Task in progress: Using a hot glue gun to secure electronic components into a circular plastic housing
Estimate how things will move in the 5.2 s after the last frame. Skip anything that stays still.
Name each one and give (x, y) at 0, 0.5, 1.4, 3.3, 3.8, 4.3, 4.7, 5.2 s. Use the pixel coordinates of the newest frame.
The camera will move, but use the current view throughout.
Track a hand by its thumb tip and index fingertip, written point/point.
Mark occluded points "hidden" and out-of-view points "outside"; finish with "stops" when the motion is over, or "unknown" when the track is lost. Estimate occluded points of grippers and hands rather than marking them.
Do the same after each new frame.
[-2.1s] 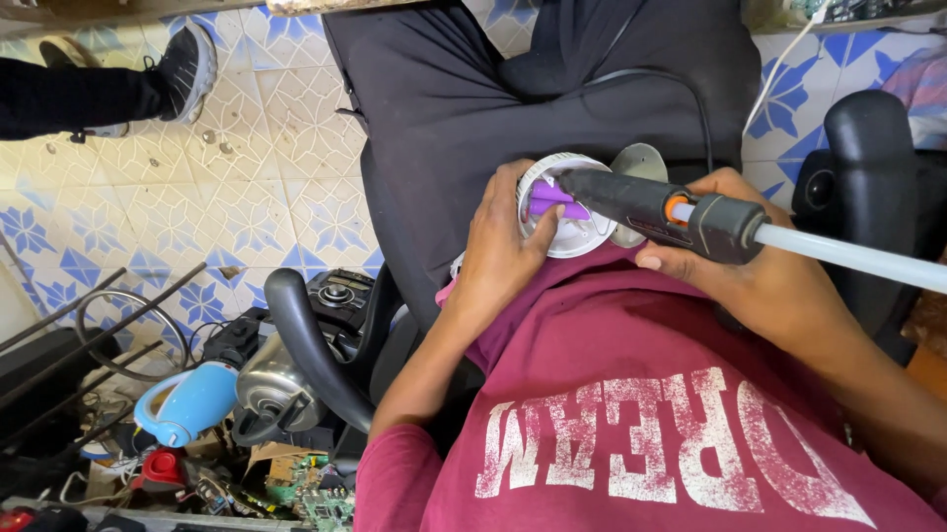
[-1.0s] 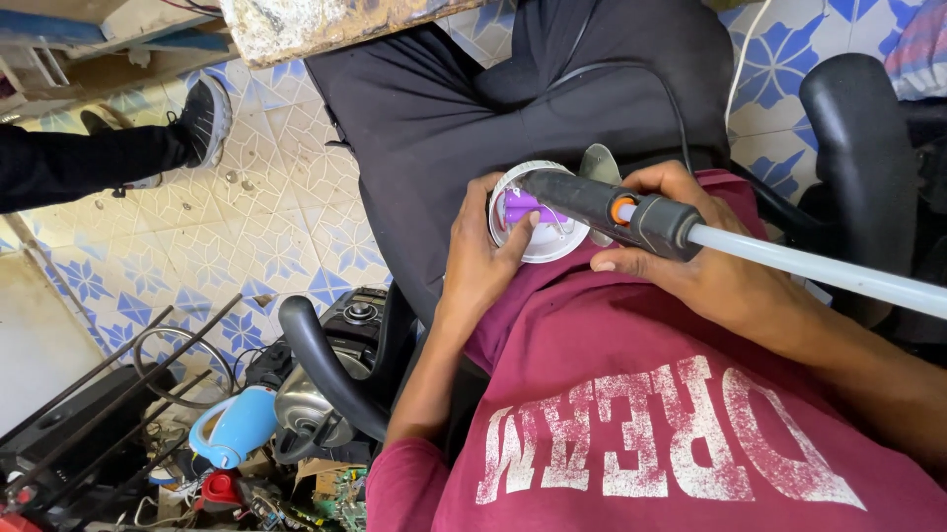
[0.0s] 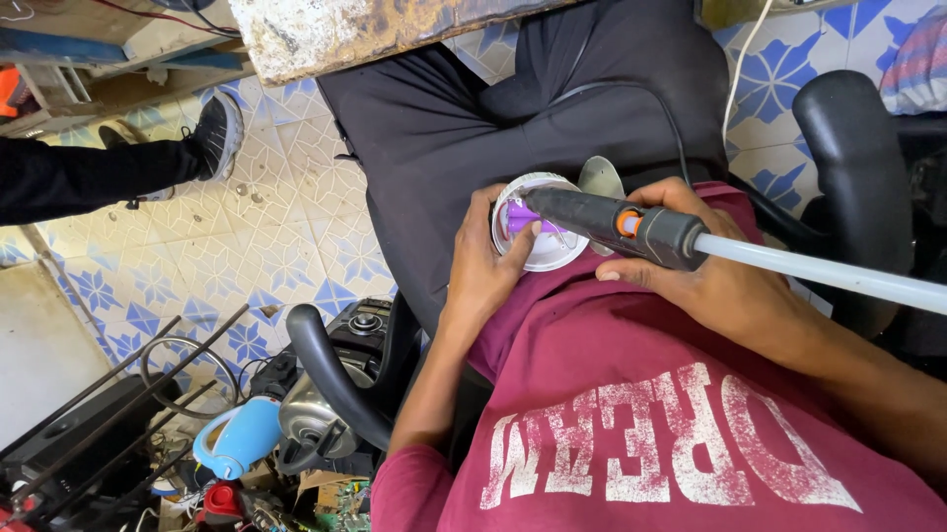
black hot glue gun: (610, 220) (612, 222) (838, 156) hidden hidden (879, 257) (707, 171) (642, 182)
round white lamp housing with purple batteries and LED disc: (540, 222) (541, 222) (548, 223) (554, 235) (550, 241) (490, 199) (466, 164) (486, 163)
left hand: (533, 224)/(513, 197) (534, 225)/(514, 196) (538, 226)/(519, 194) (550, 237)/(546, 191) (549, 251)/(556, 205) (510, 192)/(481, 151) (472, 158)/(437, 129) (489, 155)/(460, 131)
right hand: (603, 277)/(628, 213) (609, 274)/(629, 218) (917, 246)/(837, 233) unknown

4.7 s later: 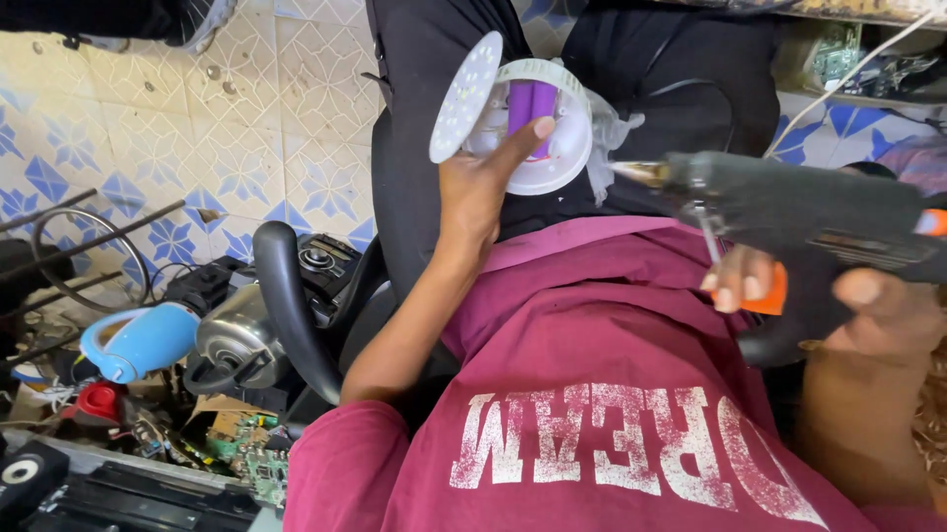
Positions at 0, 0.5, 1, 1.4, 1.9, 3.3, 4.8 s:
black hot glue gun: (799, 214) (724, 204) (666, 175) (638, 169) (627, 141) (616, 146) (619, 149)
left hand: (546, 122)/(508, 79) (551, 126)/(520, 91) (554, 129)/(519, 96) (553, 125)/(518, 92) (554, 119)/(521, 88) (554, 128)/(513, 89) (555, 129)/(512, 90)
right hand: (849, 286)/(752, 241) (699, 240)/(672, 212) (646, 215)/(635, 184) (622, 222)/(641, 155) (606, 178)/(615, 207) (589, 199)/(607, 186) (593, 200)/(623, 179)

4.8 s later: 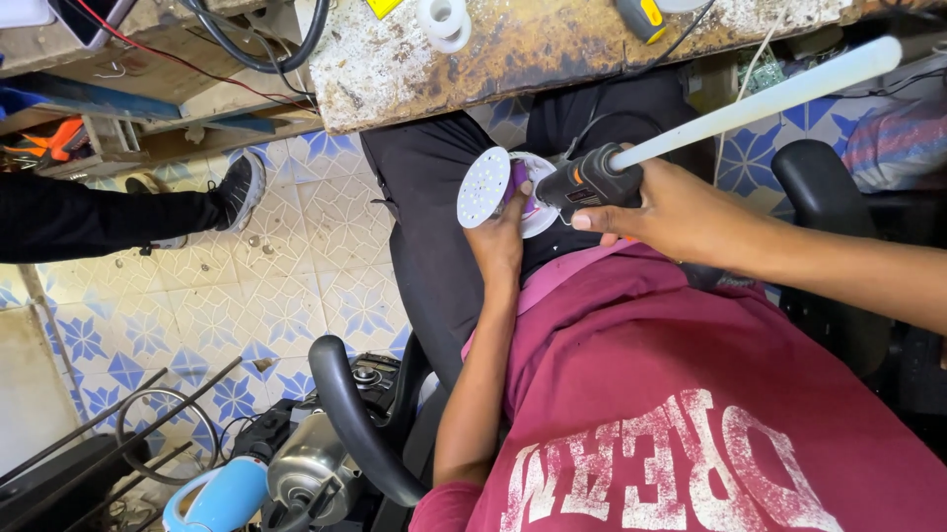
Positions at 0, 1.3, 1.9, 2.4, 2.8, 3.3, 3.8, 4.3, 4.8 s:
right hand: (577, 224)/(598, 204) (585, 228)/(599, 184) (588, 225)/(609, 179) (584, 238)/(606, 186) (588, 239)/(606, 183) (575, 236)/(597, 185) (582, 235)/(603, 202) (579, 232)/(595, 192) (576, 230)/(589, 194)

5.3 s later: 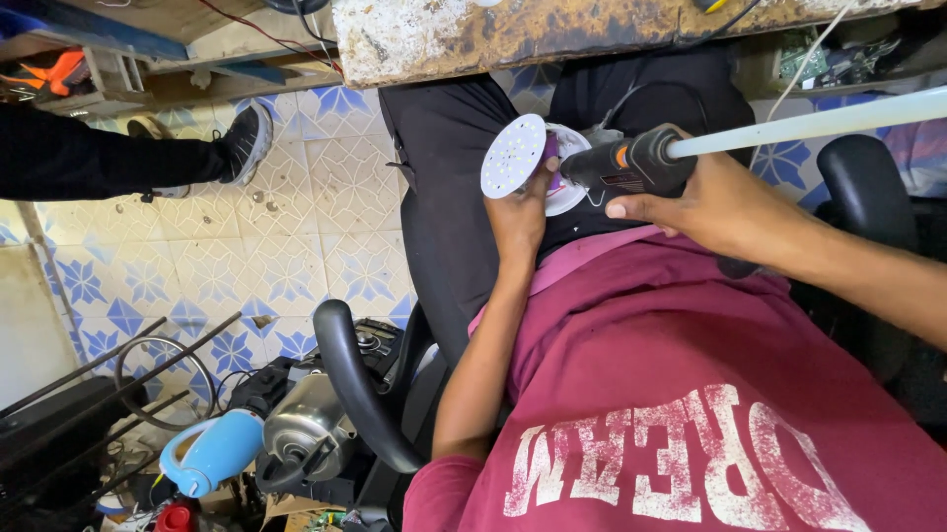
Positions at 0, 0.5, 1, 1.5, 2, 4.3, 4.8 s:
black hot glue gun: (624, 164) (627, 163) (634, 162) (635, 161) (636, 159) (835, 62) (710, 154)
right hand: (610, 207)/(630, 169) (614, 205)/(642, 169) (621, 205)/(651, 171) (624, 204)/(650, 187) (623, 203)/(657, 196) (875, 150)/(812, 77) (699, 206)/(696, 205)

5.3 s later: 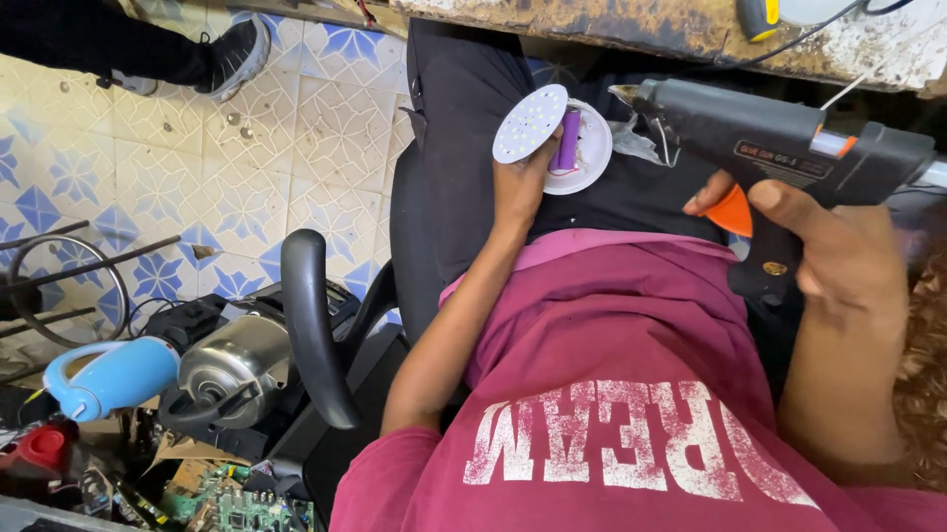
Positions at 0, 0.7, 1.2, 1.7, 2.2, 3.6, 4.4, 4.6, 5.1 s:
black hot glue gun: (769, 145) (712, 159) (693, 166) (693, 176) (622, 201) (582, 197) (592, 191) (588, 193) (586, 196)
left hand: (559, 136)/(539, 112) (557, 126)/(537, 105) (556, 127)/(535, 103) (560, 126)/(519, 105) (562, 127)/(526, 111) (563, 135)/(523, 115) (562, 141)/(518, 118) (558, 147)/(516, 123) (553, 156)/(517, 127)
right hand: (752, 188)/(720, 161) (688, 201)/(674, 169) (676, 207)/(654, 206) (670, 218)/(655, 198) (615, 246)/(631, 184) (578, 239)/(603, 176) (577, 231)/(610, 173) (586, 237)/(609, 175) (586, 241)/(608, 178)

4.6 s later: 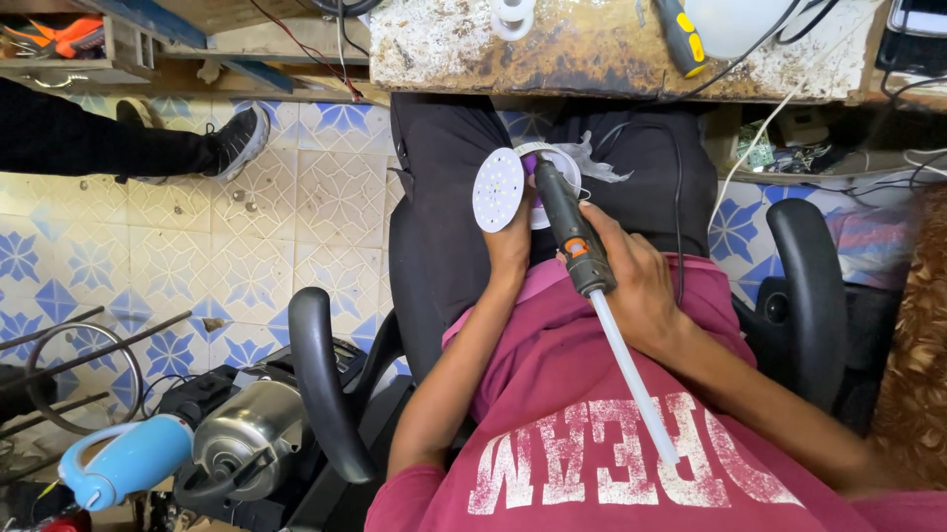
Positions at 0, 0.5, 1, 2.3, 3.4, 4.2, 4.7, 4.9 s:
black hot glue gun: (568, 225) (566, 227) (561, 228) (570, 224) (570, 231) (574, 224) (597, 222) (624, 209)
left hand: (539, 188)/(499, 171) (536, 196)/(501, 175) (535, 200)/(499, 177) (534, 193)/(500, 172) (533, 182)/(499, 164) (537, 180)/(512, 159) (540, 179)/(519, 160) (539, 179)/(512, 156)
right hand: (572, 264)/(583, 206) (574, 268)/(583, 209) (567, 267)/(577, 205) (581, 263)/(583, 201) (595, 275)/(583, 211) (573, 270)/(590, 208) (584, 267)/(602, 206) (597, 252)/(604, 243)

